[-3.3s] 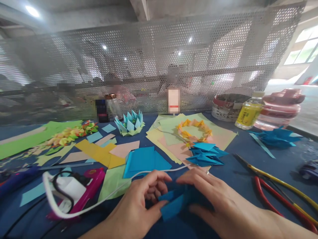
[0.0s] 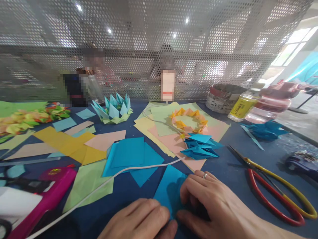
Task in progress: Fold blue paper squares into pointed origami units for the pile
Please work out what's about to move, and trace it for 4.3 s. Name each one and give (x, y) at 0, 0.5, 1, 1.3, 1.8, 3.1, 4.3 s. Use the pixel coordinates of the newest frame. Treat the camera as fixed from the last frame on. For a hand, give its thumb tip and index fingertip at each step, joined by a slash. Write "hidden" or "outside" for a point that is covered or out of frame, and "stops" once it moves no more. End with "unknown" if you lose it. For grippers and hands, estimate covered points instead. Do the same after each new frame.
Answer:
blue folded origami paper: (170, 191) (168, 193) (172, 196) (174, 201) (175, 211) (169, 197) (169, 196)
right hand: (187, 211)/(188, 211) (191, 213)/(182, 200) (197, 212)/(183, 202) (197, 212)/(188, 210) (201, 216)/(190, 235) (190, 212)/(179, 235) (189, 231)/outside

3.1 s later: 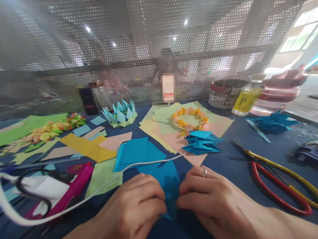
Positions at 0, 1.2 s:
left hand: (161, 205)/(168, 221) (165, 197)/(165, 204)
right hand: (188, 199)/(178, 218) (187, 214)/(176, 231)

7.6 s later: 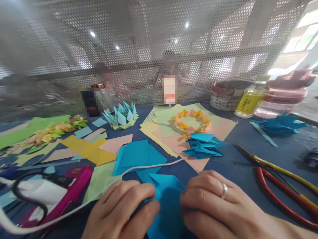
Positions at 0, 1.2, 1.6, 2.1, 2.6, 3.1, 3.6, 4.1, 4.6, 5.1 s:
blue folded origami paper: (168, 202) (172, 193) stops
right hand: (198, 205)/(193, 231) (191, 216)/(191, 238) (193, 224)/outside (193, 221)/outside (192, 217)/outside (194, 218)/outside (193, 214)/outside (192, 212)/outside (195, 215)/(186, 236) (188, 212)/(182, 237)

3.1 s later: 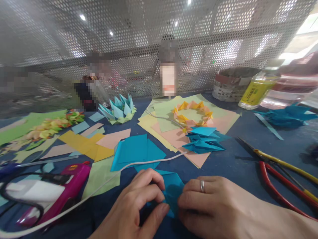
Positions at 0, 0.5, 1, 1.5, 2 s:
left hand: (162, 201)/(161, 210) (159, 197)/(161, 204) (159, 197)/(161, 205) (158, 199)/(161, 205) (157, 202)/(164, 196)
right hand: (192, 217)/outside (192, 212)/(192, 238) (191, 211)/(188, 237) (193, 215)/(185, 233) (187, 212)/(181, 233)

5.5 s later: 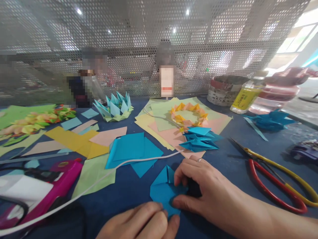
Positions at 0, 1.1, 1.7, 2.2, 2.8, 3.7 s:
blue folded origami paper: (166, 191) (169, 194) (171, 194) (171, 197) (172, 197) (176, 189)
right hand: (177, 199)/(179, 189) (190, 185)/(180, 180) (188, 173)/(184, 176) (184, 182)/(179, 180) (186, 178)/(180, 180) (179, 201)/(173, 182)

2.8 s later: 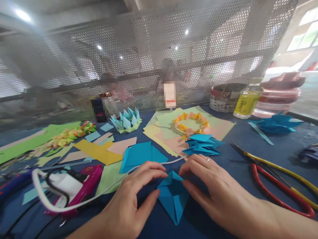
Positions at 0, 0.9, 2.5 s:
blue folded origami paper: (173, 195) (177, 188) (170, 187)
left hand: (156, 186)/(168, 177) (164, 188)/(173, 187) (162, 197)/(172, 207)
right hand: (186, 179)/(180, 181) (180, 198)/(174, 181) (186, 195)/(178, 207)

